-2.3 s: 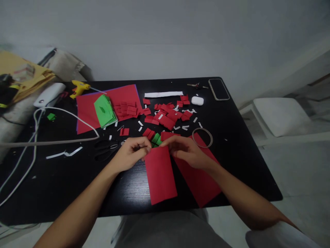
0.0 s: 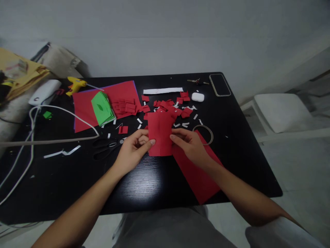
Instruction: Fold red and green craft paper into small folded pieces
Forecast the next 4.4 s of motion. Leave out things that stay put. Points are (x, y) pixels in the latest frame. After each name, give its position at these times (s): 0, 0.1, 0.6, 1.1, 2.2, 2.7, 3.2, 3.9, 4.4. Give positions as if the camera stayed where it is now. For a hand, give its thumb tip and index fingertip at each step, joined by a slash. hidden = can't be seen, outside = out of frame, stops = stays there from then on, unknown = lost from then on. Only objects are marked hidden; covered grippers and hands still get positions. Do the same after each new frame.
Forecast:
small red paper sheet: (160, 134) (160, 135) (159, 137) (160, 137) (159, 144) (159, 142) (161, 139) (164, 142) (164, 167)
left hand: (158, 141)/(152, 138) (159, 142)/(153, 137) (162, 147)/(155, 137) (163, 148)/(157, 139) (161, 146)/(157, 145) (159, 144)/(155, 147) (162, 148)/(156, 145) (160, 149)/(156, 150) (156, 156)/(166, 153)
right hand: (168, 137)/(166, 133) (166, 139)/(165, 134) (164, 143)/(166, 135) (162, 147)/(163, 141) (160, 151)/(163, 147) (161, 151)/(161, 146) (161, 149)/(162, 141) (162, 150)/(161, 143) (170, 152)/(160, 153)

